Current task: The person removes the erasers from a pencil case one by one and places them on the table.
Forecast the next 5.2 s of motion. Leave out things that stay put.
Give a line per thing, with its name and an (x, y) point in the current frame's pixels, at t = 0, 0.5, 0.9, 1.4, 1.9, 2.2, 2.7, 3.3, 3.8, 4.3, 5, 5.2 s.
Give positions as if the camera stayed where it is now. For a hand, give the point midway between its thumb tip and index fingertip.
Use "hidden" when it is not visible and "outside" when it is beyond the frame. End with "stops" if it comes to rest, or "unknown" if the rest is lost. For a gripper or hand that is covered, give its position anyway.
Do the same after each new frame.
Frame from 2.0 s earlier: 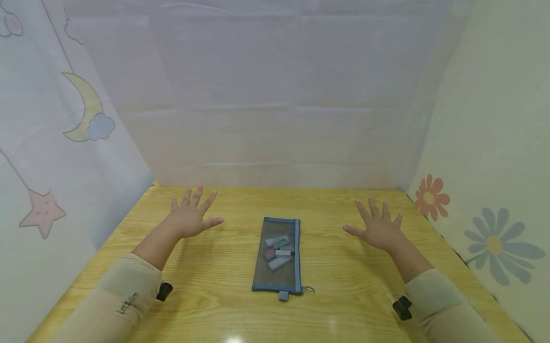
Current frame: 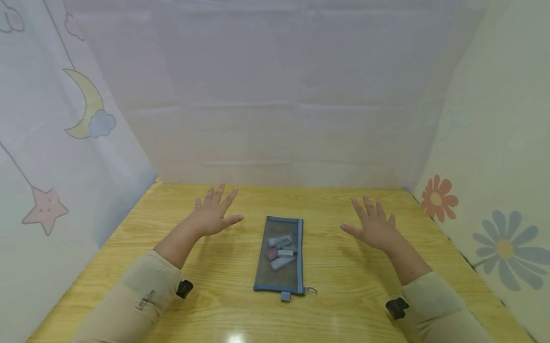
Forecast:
blue mesh pencil case: (280, 255) (280, 255) (280, 255) (280, 255) (280, 254) (280, 254) (276, 252) (270, 247) stops
left hand: (244, 203) (265, 209) (289, 219) unknown

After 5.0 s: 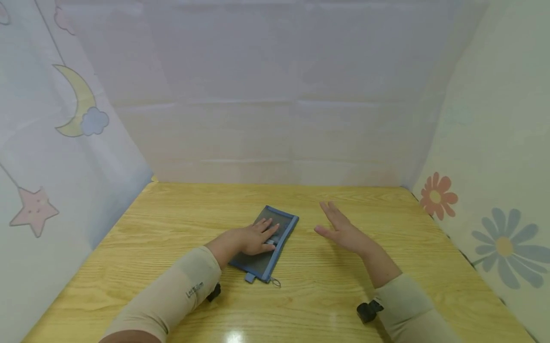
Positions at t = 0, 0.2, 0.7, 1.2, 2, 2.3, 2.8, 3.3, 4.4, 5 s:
right hand: (325, 215) (320, 216) (303, 231) (284, 258) (281, 279) (285, 276) (287, 277) (287, 276) (286, 272) (287, 267)

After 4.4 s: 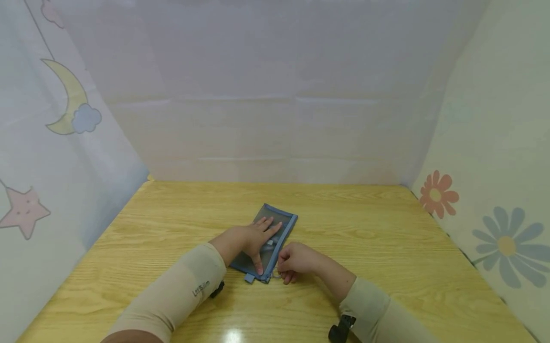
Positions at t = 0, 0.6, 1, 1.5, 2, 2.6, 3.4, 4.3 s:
right hand: (285, 273) (285, 268) (287, 263) (289, 259) (293, 252) (298, 244) (299, 246) (298, 249)

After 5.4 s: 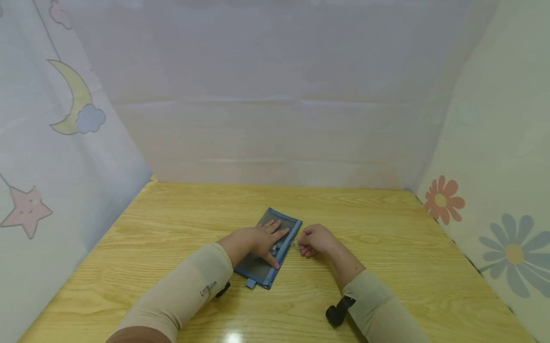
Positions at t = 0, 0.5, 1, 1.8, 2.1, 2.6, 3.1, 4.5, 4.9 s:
right hand: (305, 244) (307, 241) (309, 237) (312, 231) (313, 228) (315, 226) (317, 224) (316, 225) (325, 226)

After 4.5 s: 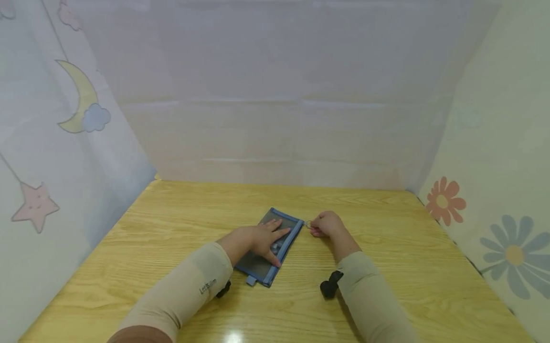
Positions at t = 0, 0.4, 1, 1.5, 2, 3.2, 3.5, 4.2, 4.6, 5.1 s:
left hand: (292, 247) (294, 249) (293, 247) (289, 239) (286, 230) (279, 236) (274, 238) (264, 232) (262, 220) (258, 223)

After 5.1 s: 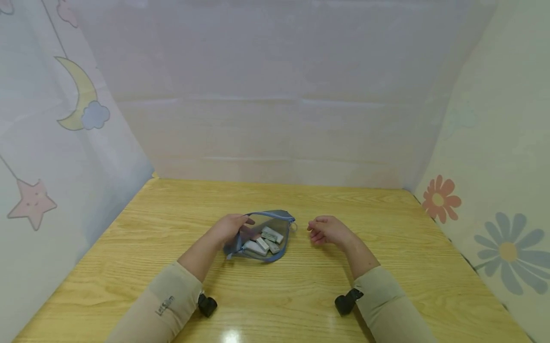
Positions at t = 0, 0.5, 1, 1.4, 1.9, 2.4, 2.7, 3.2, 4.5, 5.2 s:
left hand: (256, 220) (250, 225) (255, 225) (255, 226) (256, 227) (256, 227) (256, 227) (258, 230) stops
right hand: (315, 228) (316, 227) (314, 227) (308, 230) (296, 235) (287, 239) (286, 241) (288, 236) (282, 237) (281, 239)

